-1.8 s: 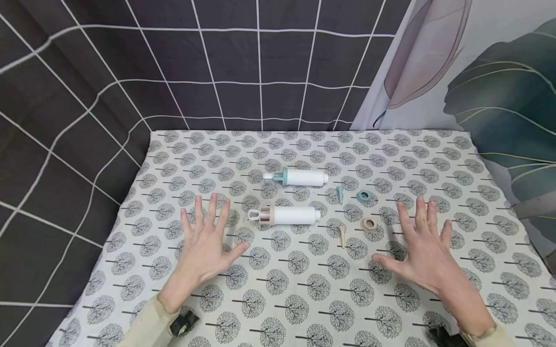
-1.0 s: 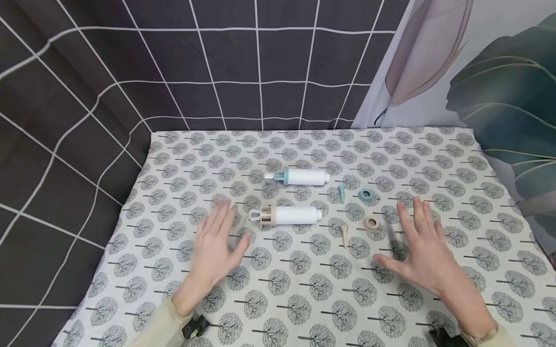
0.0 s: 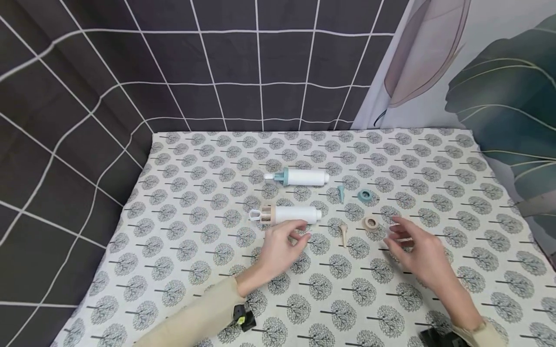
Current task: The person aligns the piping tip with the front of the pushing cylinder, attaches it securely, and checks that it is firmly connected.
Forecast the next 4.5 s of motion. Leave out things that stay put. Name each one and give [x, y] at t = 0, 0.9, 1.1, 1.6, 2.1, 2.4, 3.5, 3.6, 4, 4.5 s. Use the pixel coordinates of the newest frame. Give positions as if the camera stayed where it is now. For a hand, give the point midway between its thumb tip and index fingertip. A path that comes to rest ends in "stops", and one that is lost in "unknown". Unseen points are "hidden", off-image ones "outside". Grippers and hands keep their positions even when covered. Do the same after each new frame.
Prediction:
left hand: [313, 231] [342, 234] [346, 232] [348, 232] [350, 229] [350, 230] [351, 234] stops
right hand: [394, 232] [389, 232] [388, 233] [385, 231] [378, 229] [376, 227] stops

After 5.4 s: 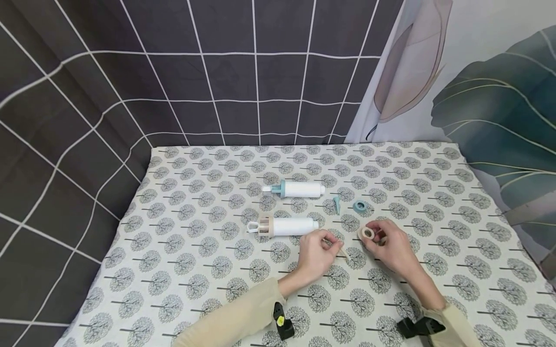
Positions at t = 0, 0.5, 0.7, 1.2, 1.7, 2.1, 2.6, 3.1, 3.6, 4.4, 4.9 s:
beige piping tip: [343, 254] [343, 246] [340, 243] [335, 239] [332, 237] [330, 236] [329, 236] [330, 236] [329, 238] [341, 242] [343, 242]
beige screw ring: [367, 233] [365, 232] [364, 232] [361, 233] [356, 235] [353, 236] [346, 238] [340, 238] [336, 238] stops
left hand: [345, 245] [341, 239] [339, 237] [333, 234] [328, 233] [326, 232] [324, 233] [324, 234] [326, 236] [332, 240] [333, 242]
right hand: [371, 235] [371, 236] [370, 237] [366, 238] [361, 241] [356, 243] [349, 244] [344, 244] [340, 243] stops

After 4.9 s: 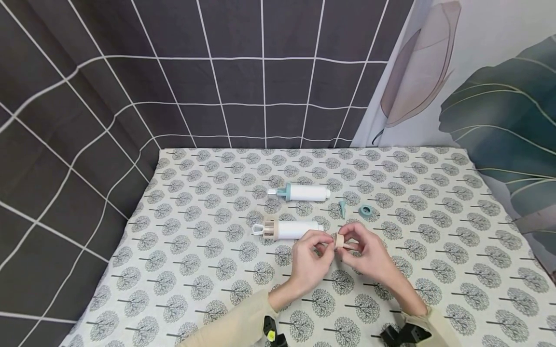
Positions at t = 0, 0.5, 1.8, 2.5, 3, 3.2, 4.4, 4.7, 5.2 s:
white piping cylinder with beige cap: [293, 229] [293, 229] [293, 229] [297, 230] [295, 230] [295, 232] [296, 239] stops
left hand: [338, 246] [339, 247] [337, 250] [307, 227] [297, 231] [297, 232] [301, 241] stops

